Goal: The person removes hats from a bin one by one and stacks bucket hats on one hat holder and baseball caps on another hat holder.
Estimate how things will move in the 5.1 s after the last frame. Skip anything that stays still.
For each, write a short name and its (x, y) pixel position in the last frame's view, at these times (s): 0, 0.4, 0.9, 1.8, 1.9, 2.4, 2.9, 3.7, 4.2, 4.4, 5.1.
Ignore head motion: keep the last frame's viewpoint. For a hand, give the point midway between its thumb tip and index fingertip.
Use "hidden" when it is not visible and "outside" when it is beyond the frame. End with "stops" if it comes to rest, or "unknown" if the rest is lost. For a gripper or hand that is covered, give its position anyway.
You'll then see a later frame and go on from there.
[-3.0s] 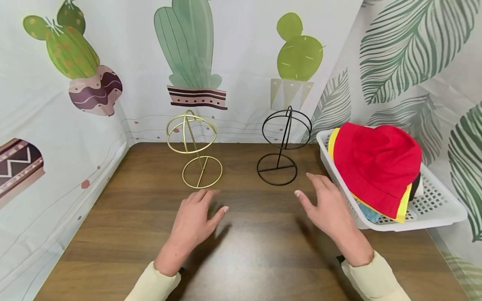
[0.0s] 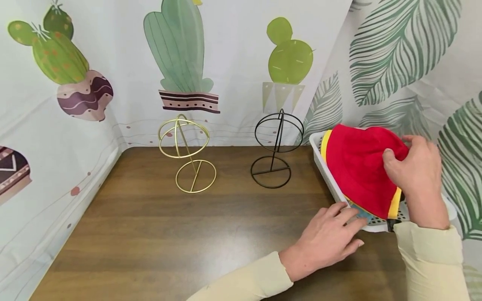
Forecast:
red bucket hat: (364, 167) (364, 167) (364, 166) (368, 165) (367, 165) (370, 164) (367, 166) (361, 163) (353, 164) (348, 162) (331, 165)
left hand: (356, 230) (351, 224) (351, 223) (352, 222) (353, 222) (353, 222) (352, 220) (352, 220) (328, 210) (324, 206) (291, 182)
right hand: (393, 144) (393, 150) (393, 148) (396, 139) (396, 139) (400, 138) (397, 141) (395, 143) (388, 145) (386, 146) (369, 144)

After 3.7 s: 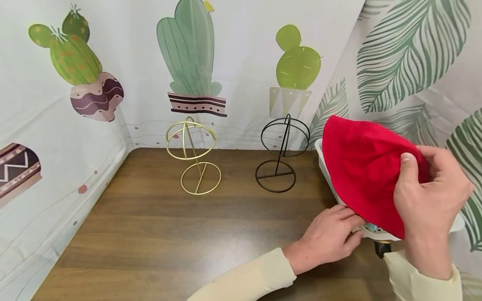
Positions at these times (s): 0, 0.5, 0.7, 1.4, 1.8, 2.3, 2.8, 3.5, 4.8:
red bucket hat: (369, 170) (360, 170) (356, 168) (338, 170) (324, 172) (304, 172) (283, 173) (281, 155) (279, 166)
left hand: (358, 227) (334, 216) (330, 212) (297, 187) (286, 183) (270, 177) (263, 186) (273, 192) (279, 197)
right hand: (403, 150) (396, 152) (394, 153) (377, 150) (366, 152) (345, 159) (325, 163) (276, 186) (279, 186)

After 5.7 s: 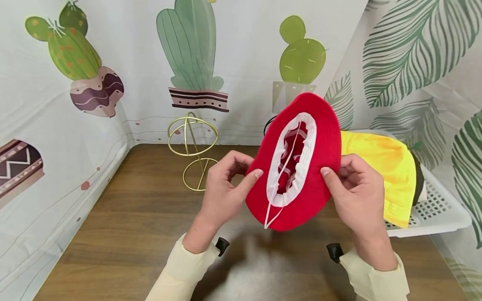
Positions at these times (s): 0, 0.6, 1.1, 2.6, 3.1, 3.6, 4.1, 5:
red bucket hat: (295, 161) (296, 158) (296, 159) (280, 154) (287, 154) (282, 156) (268, 158) (225, 136)
left hand: (254, 169) (232, 155) (220, 150) (214, 164) (233, 170) (220, 163) (216, 145) (176, 124)
right hand: (319, 165) (341, 158) (353, 154) (317, 158) (324, 154) (323, 150) (311, 152) (265, 129)

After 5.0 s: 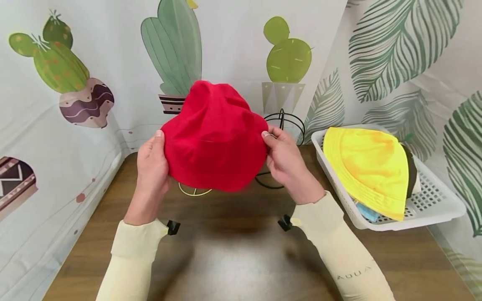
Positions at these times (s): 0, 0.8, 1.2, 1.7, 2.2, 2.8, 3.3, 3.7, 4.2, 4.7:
red bucket hat: (215, 140) (187, 131) (182, 133) (181, 139) (185, 145) (189, 152) (191, 156) stops
left hand: (165, 132) (144, 125) (139, 132) (138, 138) (145, 145) (155, 155) (159, 160) (159, 160) (154, 166) (153, 167)
right hand: (255, 131) (225, 126) (217, 129) (215, 138) (217, 146) (219, 152) (220, 158) (220, 158) (222, 158) (228, 160)

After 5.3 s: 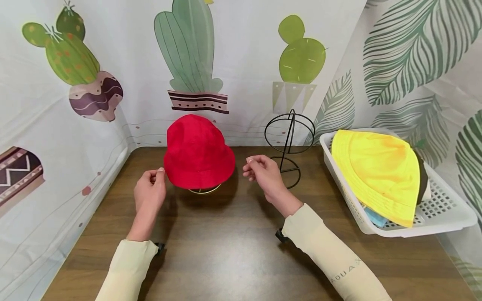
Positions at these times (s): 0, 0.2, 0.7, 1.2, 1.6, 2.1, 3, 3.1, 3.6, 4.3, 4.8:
left hand: (158, 170) (160, 171) (189, 181) (222, 196) (248, 202) (280, 209) (330, 218) (336, 218) (349, 215) (357, 216) (361, 217)
right hand: (242, 160) (245, 162) (257, 165) (284, 155) (305, 147) (329, 137) (385, 122) (391, 122) (416, 132) (397, 152) (392, 148)

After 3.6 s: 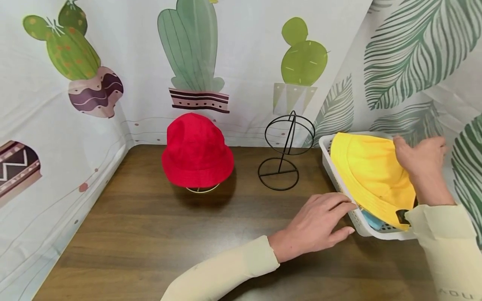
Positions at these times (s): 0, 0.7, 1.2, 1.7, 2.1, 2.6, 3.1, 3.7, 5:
yellow bucket hat: (374, 176) (373, 175) (372, 173) (372, 173) (373, 168) (376, 160) (382, 157) (381, 157) hidden
left hand: (347, 217) (354, 218) (358, 220) (357, 220) (357, 220) (357, 219) (357, 219) (357, 218) (290, 170)
right hand: (414, 136) (395, 156) (390, 152) (389, 149) (395, 147) (402, 142) (410, 140) (415, 140) unknown

